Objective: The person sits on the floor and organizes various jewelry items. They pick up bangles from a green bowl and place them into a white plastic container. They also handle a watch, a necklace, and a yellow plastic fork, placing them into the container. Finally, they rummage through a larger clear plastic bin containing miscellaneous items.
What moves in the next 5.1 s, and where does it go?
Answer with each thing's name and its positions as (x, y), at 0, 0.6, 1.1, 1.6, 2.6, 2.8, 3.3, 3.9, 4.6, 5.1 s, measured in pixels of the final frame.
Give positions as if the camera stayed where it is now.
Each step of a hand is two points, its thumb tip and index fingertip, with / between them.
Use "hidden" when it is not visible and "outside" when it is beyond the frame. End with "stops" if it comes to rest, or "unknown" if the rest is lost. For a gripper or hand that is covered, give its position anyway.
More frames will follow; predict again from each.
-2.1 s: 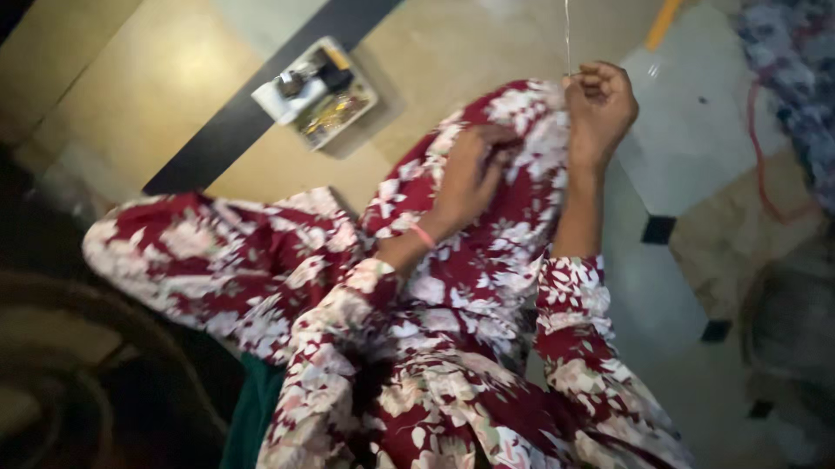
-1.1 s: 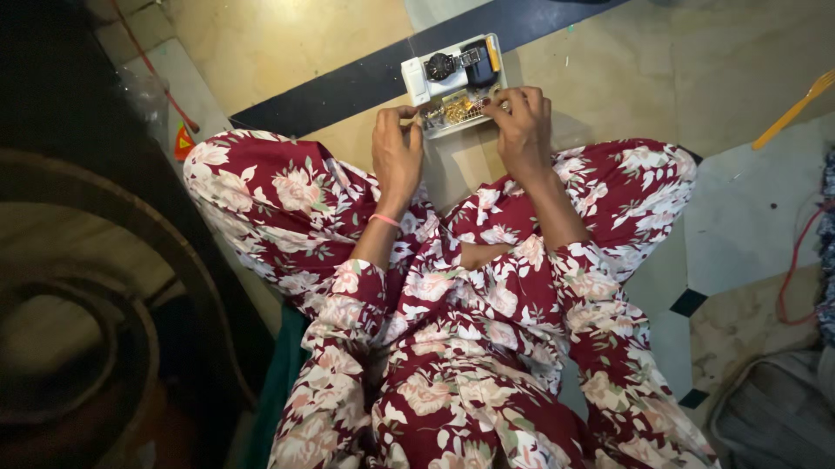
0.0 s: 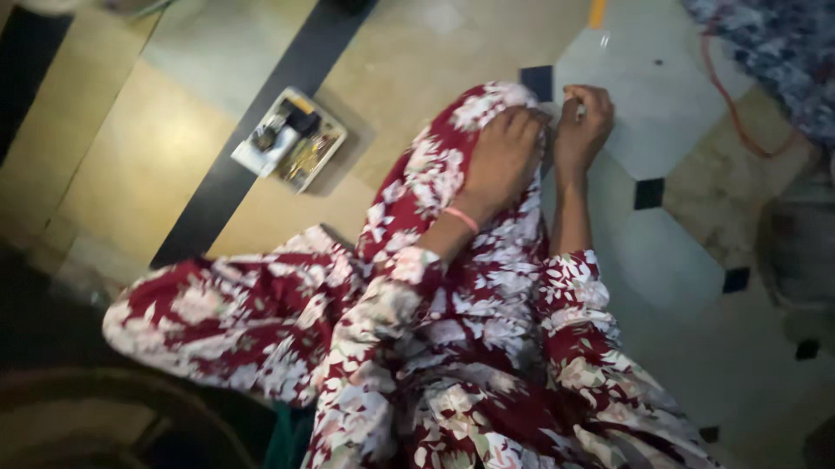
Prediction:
small white plastic container: (295, 139) (295, 139) (295, 139) (295, 139) (286, 143) (288, 145) (292, 141) (278, 123) (290, 131) (290, 149)
yellow plastic fork: (598, 10) (598, 10) (598, 10) (598, 10) (598, 10) (598, 10) (598, 10) outside outside (336, 122)
left hand: (537, 146)/(539, 120) (558, 127)/(561, 111) (494, 176)/(506, 157) (291, 207)/(285, 195) (271, 194)/(255, 189) (272, 194)/(257, 190) (274, 190)/(260, 183) (303, 152)/(300, 142) (292, 177)/(281, 169) (280, 194)/(258, 187)
right hand: (571, 98)/(569, 92) (585, 69)/(593, 71) (591, 59)/(599, 63) (534, 33)/(542, 32) (304, 178)/(287, 176) (304, 169)/(290, 166) (372, 108)/(360, 104) outside (517, 4)/(520, 1) (348, 142)/(344, 129)

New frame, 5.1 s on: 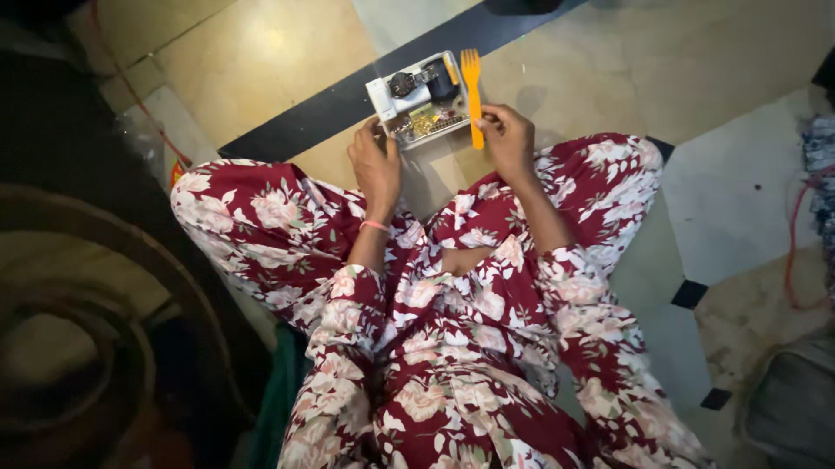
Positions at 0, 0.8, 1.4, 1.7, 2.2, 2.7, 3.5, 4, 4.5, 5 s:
small white plastic container: (420, 100) (417, 99) (419, 101) (429, 98) (455, 88) (487, 64) outside outside stops
yellow plastic fork: (474, 98) (448, 75) (451, 79) (460, 78) (634, 12) stops
beaded necklace: hidden hidden hidden hidden hidden hidden hidden hidden (684, 24) (649, 49)
left hand: (392, 138)/(375, 121) (392, 132)/(376, 117) (389, 129)/(378, 113) (399, 131)/(389, 108) (420, 125)/(410, 100) (440, 100)/(430, 73) outside (634, 14)/(623, 4) (646, 10)/(641, 10) (627, 62)/(639, 49)
right hand: (479, 121)/(481, 107) (464, 103)/(466, 84) (477, 100)/(475, 91) (486, 102)/(482, 91) outside outside outside (707, 15)/(725, 2) (716, 52)/(727, 45) (596, 83)/(609, 60)

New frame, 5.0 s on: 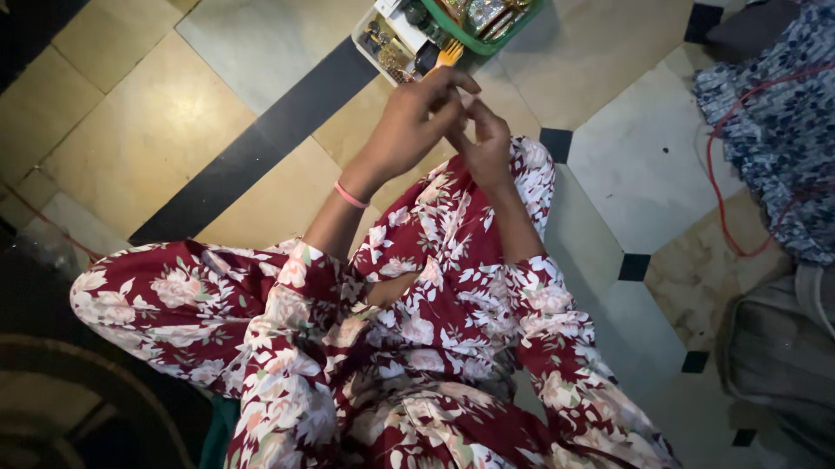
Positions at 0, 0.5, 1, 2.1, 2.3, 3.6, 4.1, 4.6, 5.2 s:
beaded necklace: (485, 79) (466, 106) (440, 125) (434, 95) (440, 89) hidden hidden hidden hidden
large clear plastic bin: hidden hidden hidden hidden hidden hidden hidden (237, 23) (235, 185)
left hand: (457, 102)/(465, 87) (438, 123)/(431, 142) (437, 84)/(441, 67) (447, 104)/(449, 109) (450, 91)/(451, 100) (376, 75)/(365, 64) (335, 55)/(312, 40) (205, 29)/(189, 17) (337, 279)/(326, 259)
right hand: (451, 119)/(458, 95) (493, 98)/(496, 91) (445, 134)/(441, 130) (449, 117)/(446, 93) (457, 112)/(455, 96) (516, 34)/(523, 31) (424, 92)/(440, 100) (409, 113)/(416, 109) (396, 156)/(397, 144)

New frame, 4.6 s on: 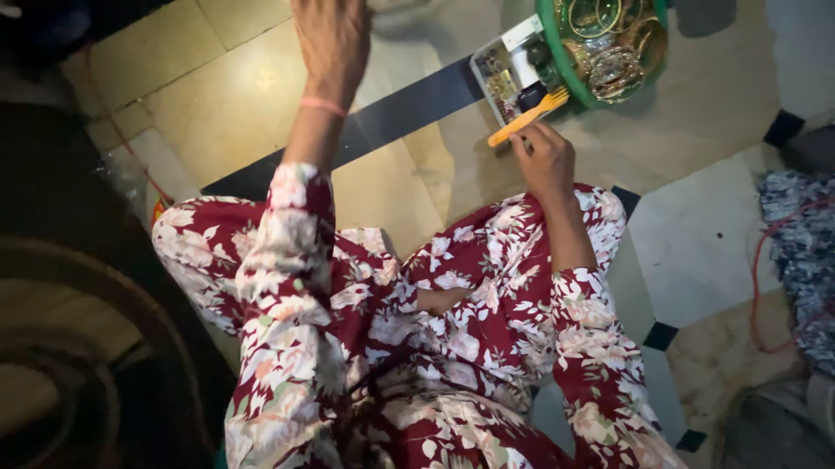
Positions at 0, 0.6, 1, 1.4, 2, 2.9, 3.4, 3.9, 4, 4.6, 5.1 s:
large clear plastic bin: (391, 10) (355, 154) (377, 160) (378, 164) (376, 166) (380, 175) (378, 177) (381, 182) stops
small clear plastic cup: hidden (359, 184) (359, 184) (367, 193) (359, 185) hidden hidden (442, 176) stops
left hand: (363, 7)/outside (413, 267)/(412, 246) (341, 197)/(345, 184) (355, 201)/(359, 197) (352, 192)/(346, 192) (251, 170)/(219, 155) (247, 169)/(220, 155) (246, 169)/(225, 157) stops
right hand: (513, 136)/(521, 134) (489, 171)/(491, 160) (481, 191)/(482, 178) (482, 194)/(479, 185) (483, 194)/(490, 182) (361, 221)/(343, 207) (412, 198)/(403, 189) (356, 224)/(349, 221) (369, 224)/(363, 220) (378, 213)/(376, 208) (371, 220)/(374, 213)

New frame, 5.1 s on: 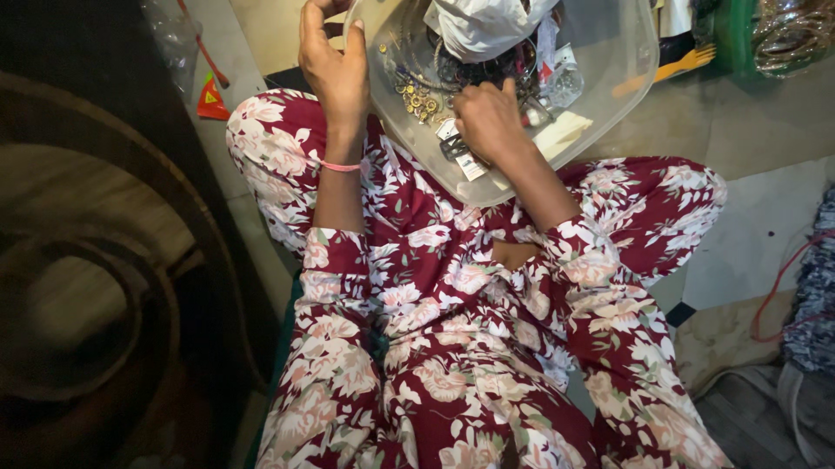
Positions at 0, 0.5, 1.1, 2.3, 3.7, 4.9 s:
small yellow and white packet: (479, 148) (483, 148) (447, 144) (448, 133) (455, 120) (455, 120)
left hand: (354, 22)/(340, 3) (355, 23)/(340, 5) (356, 24)/(343, 9) (353, 25)/(340, 9) (373, 32)/(364, 7) (381, 36)/(380, 12)
right hand: (457, 124)/(462, 117) (482, 134)/(497, 131) (416, 143)/(406, 123) (467, 132)/(462, 127) (539, 92)/(541, 75) (532, 104)/(530, 86)

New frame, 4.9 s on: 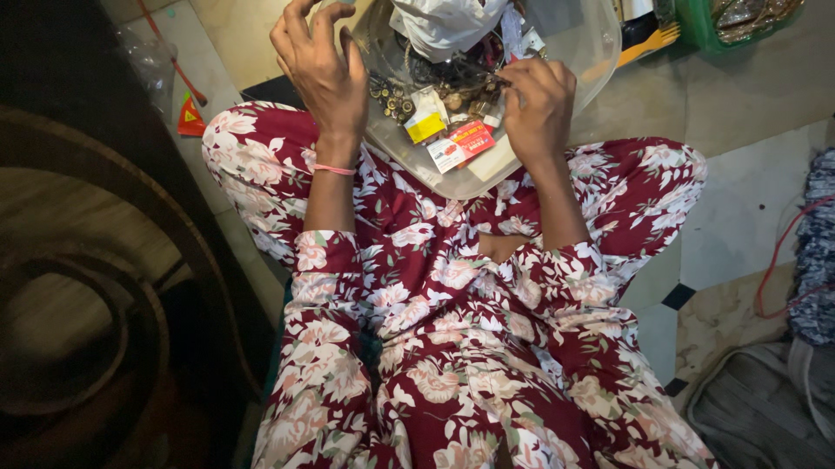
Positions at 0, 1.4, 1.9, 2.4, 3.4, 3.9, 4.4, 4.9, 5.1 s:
white paper strip: hidden (461, 86) (475, 65) (487, 60) (455, 83) (461, 81) (461, 95) (460, 87) (467, 97)
left hand: (348, 35)/(343, 11) (348, 33)/(343, 10) (399, 57)/outside (344, 32)/outside (354, 30)/(350, 7) stops
right hand: (508, 93)/(503, 75) (487, 95)/(493, 95) (502, 80)/(505, 73) (510, 79)/(515, 65) (476, 102)/(477, 89) (489, 90)/(490, 82) (483, 103)/(491, 96) (471, 147)/(465, 140) (468, 158)/(459, 148)

